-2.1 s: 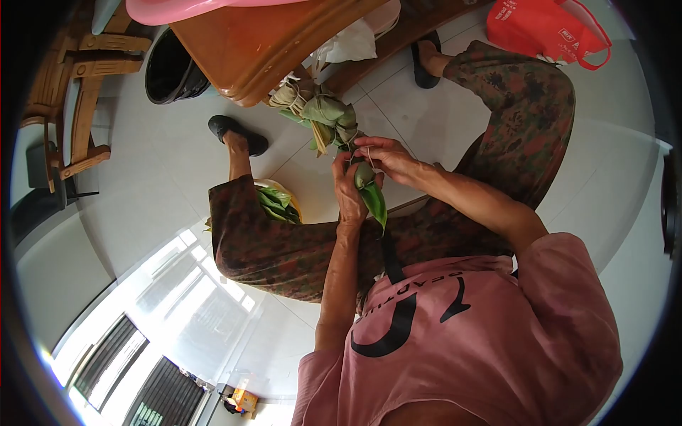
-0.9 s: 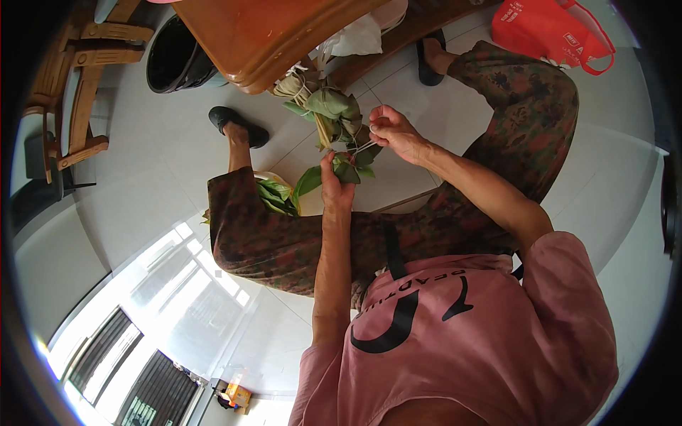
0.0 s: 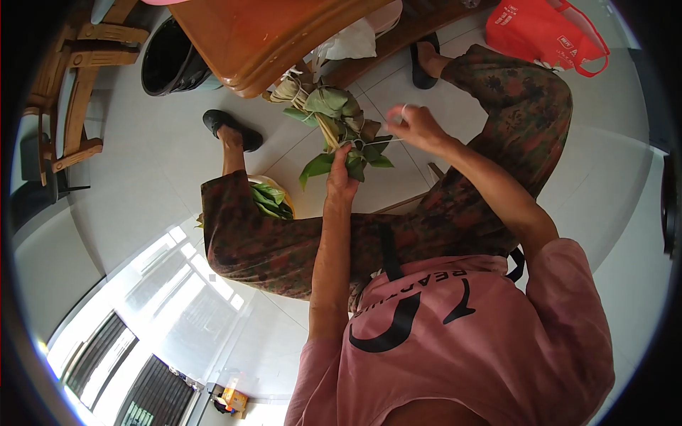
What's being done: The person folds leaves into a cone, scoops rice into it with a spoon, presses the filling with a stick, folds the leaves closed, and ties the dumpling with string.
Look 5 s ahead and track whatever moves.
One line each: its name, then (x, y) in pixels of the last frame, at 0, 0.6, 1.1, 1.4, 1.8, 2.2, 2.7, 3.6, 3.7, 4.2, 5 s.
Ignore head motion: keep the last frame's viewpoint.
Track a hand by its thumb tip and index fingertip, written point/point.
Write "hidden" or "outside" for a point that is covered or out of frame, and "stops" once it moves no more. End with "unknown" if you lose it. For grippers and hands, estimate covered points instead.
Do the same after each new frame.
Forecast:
green leaf-wrapped rice dumpling: (351, 163) (358, 167) (385, 166) (394, 160) (400, 174) (397, 170) (379, 181) (400, 193) (400, 199) (389, 193) (401, 191)
white string: (378, 142) (373, 179) (397, 174) (407, 175) (416, 180) (413, 187) (396, 200) (435, 217) (436, 215) (431, 221) (441, 218)
left hand: (345, 144)/(348, 143) (360, 150)/(361, 146) (385, 146)/(394, 147) (391, 137)/(399, 137) (394, 157)/(406, 155) (393, 149)/(401, 150) (372, 160)/(385, 163) (398, 171)/(414, 178) (398, 172)/(413, 179) (407, 192)/(399, 192) (399, 167)/(403, 175)
right hand: (390, 128)/(390, 124) (390, 210)/(389, 205) (383, 202)/(390, 210) (407, 180)/(407, 201) (428, 175)/(425, 198) (420, 185)/(414, 207) (393, 220)/(402, 233) (434, 235)/(434, 251) (437, 231)/(435, 248) (425, 244)/(429, 249) (437, 232)/(435, 249)

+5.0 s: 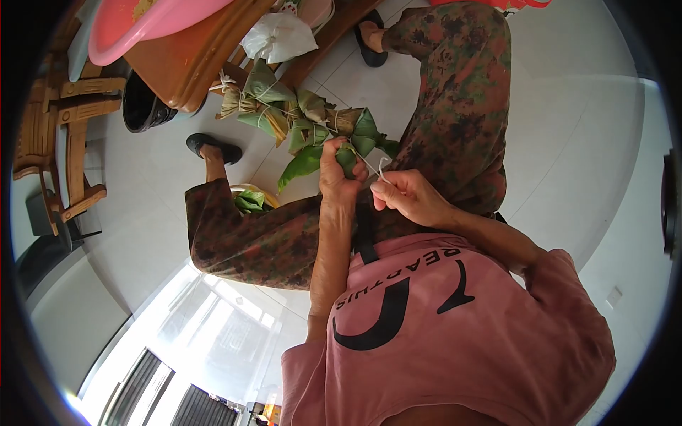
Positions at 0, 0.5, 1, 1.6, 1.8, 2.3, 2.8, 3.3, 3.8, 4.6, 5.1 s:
green leaf-wrapped rice dumpling: (345, 160) (342, 173) (351, 145) (343, 161) (338, 171) (330, 181) (327, 173) (324, 164) (322, 168) (316, 168) (301, 173)
white string: (378, 173) (375, 171) (390, 152) (357, 187) (359, 184) (358, 176) (344, 179) (341, 146) (342, 139) (260, 164) (275, 150)
left hand: (337, 137)/(344, 144) (334, 156)/(349, 162) (369, 140)/(364, 143) (336, 140)/(344, 139) (340, 150)/(344, 153) (326, 160)/(330, 160) (316, 165)/(324, 160) (313, 154)/(322, 147) (313, 152)/(317, 152) (321, 163)/(299, 157) (311, 156)/(298, 158)
right hand: (374, 186)/(384, 207) (371, 185)/(378, 203) (394, 153)/(395, 181) (354, 207)/(370, 218) (358, 210)/(375, 220) (352, 201)/(366, 211) (341, 204)/(357, 211) (342, 152)/(341, 172) (329, 148)/(335, 159) (271, 162)/(273, 158) (273, 182)/(273, 181)

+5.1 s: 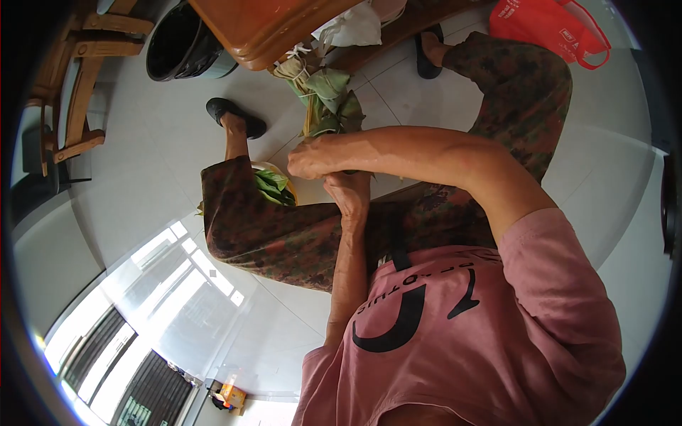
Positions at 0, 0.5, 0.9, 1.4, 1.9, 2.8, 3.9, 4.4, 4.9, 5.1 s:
green leaf-wrapped rice dumpling: (350, 173) (355, 167) (360, 164) (360, 165) (357, 167) (355, 165) (373, 161) (359, 161) (355, 157) (354, 158)
white string: (333, 142) (365, 131) (372, 152) (369, 147) (366, 153) (360, 150) hidden hidden (370, 124) (384, 136)
left hand: (365, 158)/(350, 155) (350, 148)/(354, 149) (352, 144)/(358, 144) (351, 148)/(357, 147) (348, 154)/(354, 149) (344, 149)/(359, 146) (372, 161)/(360, 147) (371, 159)/(355, 148) (343, 150)/(357, 141) (340, 150)/(359, 142)
right hand: (312, 174)/(311, 172) (357, 122)/(360, 114) (381, 163)/(379, 149) (382, 148)/(380, 143) (376, 153)/(371, 149) (369, 147)/(376, 144) (339, 145)/(341, 142) (337, 146)/(338, 140) (390, 107)/(387, 111) (389, 104)/(388, 112)

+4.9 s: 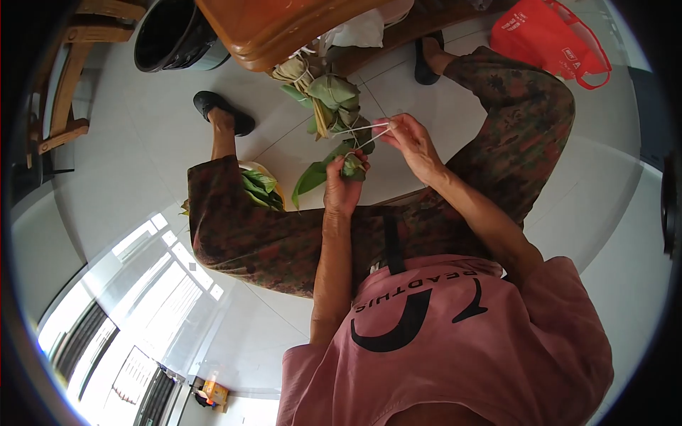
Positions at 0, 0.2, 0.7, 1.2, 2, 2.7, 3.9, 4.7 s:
green leaf-wrapped rice dumpling: (351, 165) (350, 166) (346, 171) (365, 178) (415, 187) (430, 200) (419, 231) (412, 223)
white string: (369, 133) (383, 147) (380, 153) (384, 157) (430, 214) (439, 233) (438, 236) (435, 240)
left hand: (340, 157)/(353, 149) (337, 157)/(355, 150) (338, 159)/(354, 156) (364, 158)/(371, 161) (413, 155)/(427, 163) (436, 182)/(425, 187) (409, 209)/(427, 215) (407, 197)/(417, 201)
right hand: (391, 118)/(387, 121) (390, 114)/(388, 122) (381, 127)/(388, 122) (400, 174)/(397, 171) (442, 226)/(444, 226) (443, 248)/(448, 251) (459, 252)/(453, 242) (453, 256)/(450, 251)

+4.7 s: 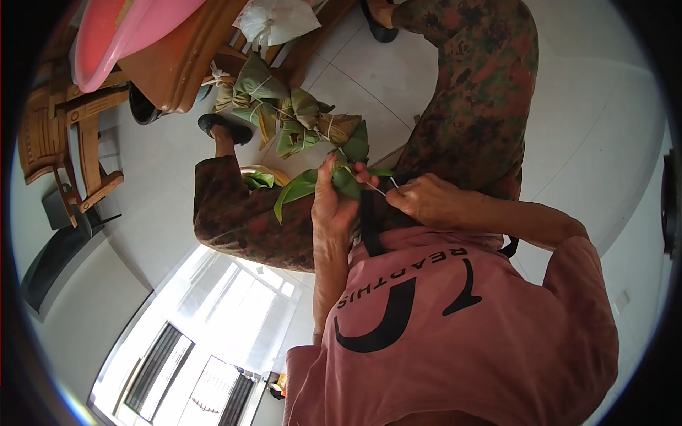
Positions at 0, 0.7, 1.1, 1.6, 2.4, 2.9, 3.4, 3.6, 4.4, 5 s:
green leaf-wrapped rice dumpling: (344, 179) (297, 181) (288, 172) (292, 172) (307, 158) (304, 160) (304, 162) (303, 160) (296, 162) (304, 158)
white string: (382, 191) (316, 163) (229, 156) (258, 150) (308, 142) (302, 145) (305, 156) (304, 151) (300, 155) (311, 144)
left hand: (327, 156)/(346, 157) (294, 169)/(293, 171) (294, 167)/(279, 171) (290, 168)/(273, 159) (293, 146)/(305, 142) (291, 146)/(304, 137) (292, 147)/(301, 138) (292, 149)/(302, 144) (285, 151)/(297, 140) (296, 144)/(301, 142)
right hand: (409, 205)/(403, 200) (325, 147)/(333, 144) (257, 159)/(254, 155) (243, 181)/(239, 181) (320, 141)/(320, 139) (312, 145)/(308, 140) (311, 148)/(310, 144) (310, 145)/(312, 144) (304, 148)/(304, 147) (320, 144)/(328, 144)

